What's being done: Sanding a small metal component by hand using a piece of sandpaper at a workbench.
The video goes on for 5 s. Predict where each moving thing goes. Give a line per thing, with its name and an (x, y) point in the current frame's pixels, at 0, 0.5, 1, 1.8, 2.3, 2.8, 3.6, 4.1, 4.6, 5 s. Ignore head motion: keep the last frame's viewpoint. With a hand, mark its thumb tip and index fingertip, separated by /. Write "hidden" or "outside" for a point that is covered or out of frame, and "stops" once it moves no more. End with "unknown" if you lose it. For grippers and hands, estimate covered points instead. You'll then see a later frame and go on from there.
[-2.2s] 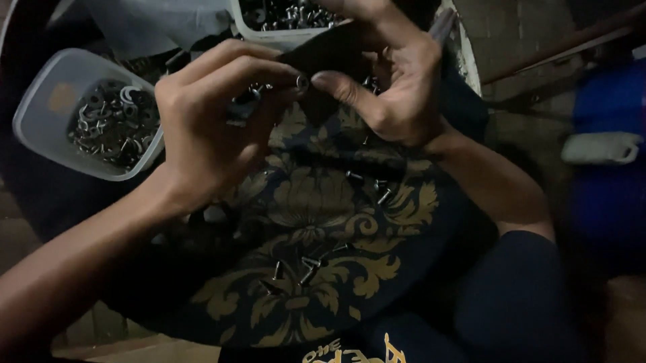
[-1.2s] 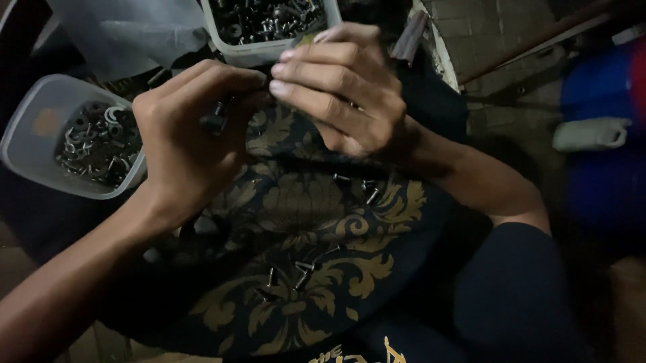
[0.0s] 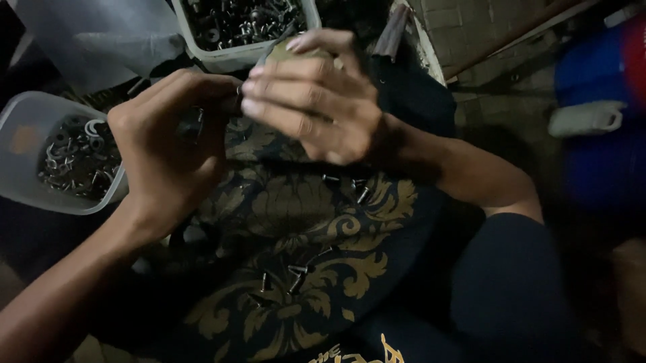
small metal screw: (238, 91) (240, 88) (239, 88) (240, 88) (241, 89) (241, 89) (246, 96) (246, 100) (244, 103) (253, 113)
folded piece of sandpaper: (287, 55) (288, 51) (287, 51) (294, 53) (297, 52) (299, 51) (292, 55) (288, 52) (288, 61) (297, 43)
left hand: (221, 98)/(238, 95) (233, 94)/(238, 94) (235, 93)/(239, 98) (225, 91)/(237, 95) (227, 94)/(239, 95) (224, 94)/(237, 94) (228, 99)/(238, 108) (234, 107)/(241, 103) (228, 112)/(241, 106) (249, 119)/(247, 121)
right hand: (265, 109)/(247, 105) (267, 101)/(245, 97) (269, 105)/(245, 96) (267, 109)/(246, 106) (265, 104)/(248, 103) (265, 106)/(248, 102) (275, 117)/(248, 106) (289, 141)/(247, 102) (274, 130)/(253, 118) (299, 126)/(261, 92)

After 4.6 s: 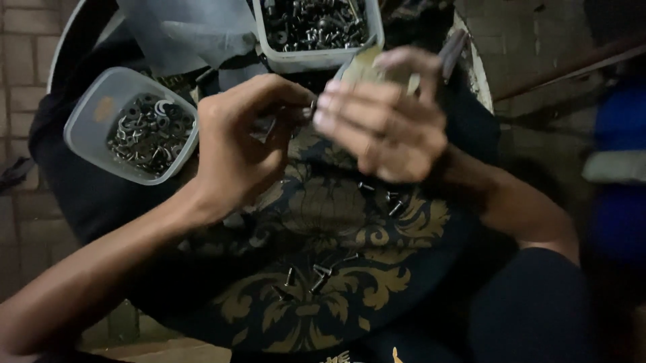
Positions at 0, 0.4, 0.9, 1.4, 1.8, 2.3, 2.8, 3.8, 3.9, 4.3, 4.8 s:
small metal screw: (312, 106) (319, 116) (314, 106) (315, 126) (313, 127) (316, 127) (323, 123) (323, 125) (316, 129) stops
folded piece of sandpaper: (362, 74) (373, 58) (372, 57) (361, 82) (354, 88) (349, 91) (355, 81) (350, 84) (346, 97) (347, 90) (348, 98)
left hand: (294, 112)/(310, 108) (314, 121)/(314, 123) (313, 110)/(319, 115) (304, 123)/(324, 126) (310, 122)/(322, 128) (310, 125)/(322, 129) (297, 138)/(324, 128) (295, 138)/(321, 125) stops
right hand: (337, 134)/(318, 121) (362, 134)/(328, 98) (374, 140)/(346, 95) (327, 137)/(321, 142) (341, 166)/(315, 149) (325, 149)/(323, 140) (356, 167)/(331, 123) (355, 168)/(334, 125) (344, 180)/(324, 150) (351, 178)/(330, 137) (340, 172)/(318, 152)

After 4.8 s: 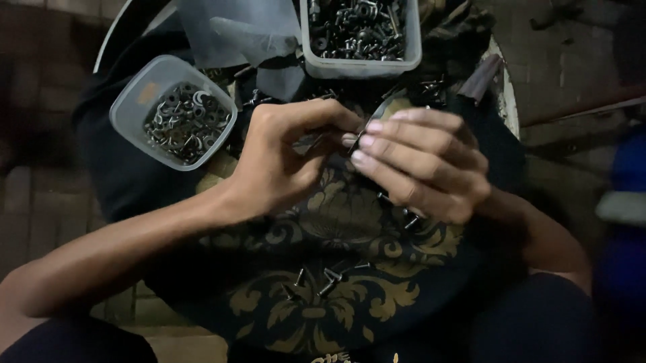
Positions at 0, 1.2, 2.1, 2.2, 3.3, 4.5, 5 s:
small metal screw: (357, 138) (363, 133) (359, 121) (359, 123) (362, 130) (362, 135) (363, 137)
folded piece of sandpaper: (394, 111) (424, 76) (404, 88) (403, 86) (405, 98) (402, 107) (400, 111)
left hand: (333, 145)/(359, 137) (362, 136)/(358, 137) (357, 124)/(358, 119) (356, 123)/(357, 120) (326, 136)/(362, 133) (321, 145)/(359, 139) (330, 142)/(359, 137)
right hand: (377, 182)/(356, 160) (414, 166)/(386, 106) (384, 135)/(367, 125) (386, 143)/(364, 129) (374, 146)/(365, 142) (377, 163)/(365, 150) (363, 151)/(357, 160)

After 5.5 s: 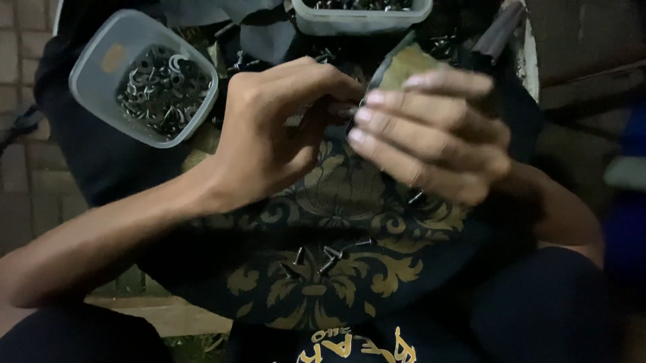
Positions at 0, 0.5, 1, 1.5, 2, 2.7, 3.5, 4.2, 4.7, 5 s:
folded piece of sandpaper: (402, 73) (410, 59) (414, 52) (415, 53) (408, 66) (406, 66) (416, 51) (417, 51) (406, 61) (404, 68)
left hand: (317, 115)/(355, 103) (317, 112)/(355, 109) (331, 96)/(352, 99) (328, 100)/(353, 100) (315, 113)/(354, 103) (311, 113)/(353, 101) (338, 106)/(350, 100) (323, 107)/(353, 101) (322, 105)/(353, 102) (325, 112)/(356, 103)
right hand: (358, 132)/(357, 139) (375, 121)/(364, 118) (405, 156)/(365, 105) (386, 128)/(368, 113) (359, 127)/(356, 135) (355, 128)/(353, 139) (406, 161)/(367, 104) (406, 165)/(366, 105) (374, 130)/(358, 125) (359, 130)/(352, 135)

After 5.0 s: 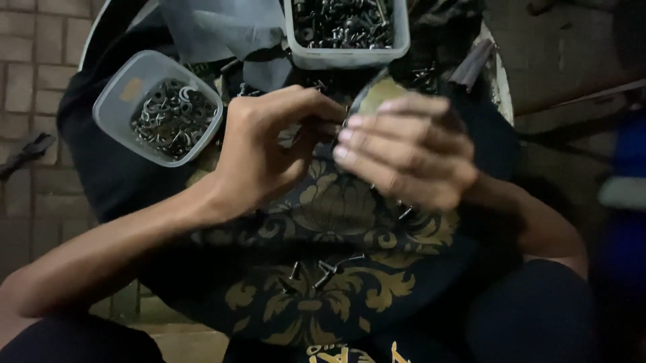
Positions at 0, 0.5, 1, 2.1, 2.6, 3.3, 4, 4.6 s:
folded piece of sandpaper: (378, 98) (385, 90) (392, 84) (383, 95) (384, 94) (409, 71) (386, 89) (384, 90)
left hand: (315, 135)/(340, 127) (306, 140)/(343, 130) (313, 133)/(344, 128) (299, 141)/(341, 129) (305, 141)/(344, 131) (319, 125)/(341, 125) (312, 138)/(336, 133) (325, 129)/(336, 130)
right hand: (343, 149)/(337, 154) (346, 143)/(344, 141) (353, 134)/(349, 133) (345, 150)/(338, 150) (344, 148)/(340, 150) (399, 173)/(378, 115) (359, 151)/(350, 144) (363, 158)/(346, 145)

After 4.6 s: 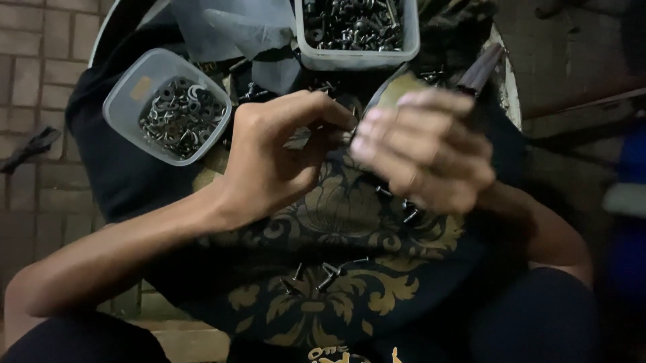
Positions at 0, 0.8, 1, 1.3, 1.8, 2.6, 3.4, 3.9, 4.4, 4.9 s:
folded piece of sandpaper: (396, 94) (397, 94) (397, 93) (400, 88) (397, 89) (396, 103) (406, 84) (409, 84) (403, 87) (403, 93)
left hand: (334, 132)/(346, 133) (329, 141)/(346, 136) (334, 141)/(350, 136) (330, 137)/(350, 135) (331, 139)/(351, 134) (317, 149)/(356, 138) (321, 143)/(351, 136) (324, 138)/(351, 138) (330, 141)/(351, 136) (314, 145)/(348, 135)
right hand: (373, 162)/(356, 148) (368, 149)/(356, 150) (368, 161)/(354, 152) (388, 162)/(365, 135) (386, 152)/(360, 137) (357, 161)/(355, 168) (402, 173)/(366, 134) (409, 175)/(367, 127) (376, 144)/(365, 139) (371, 158)/(353, 146)

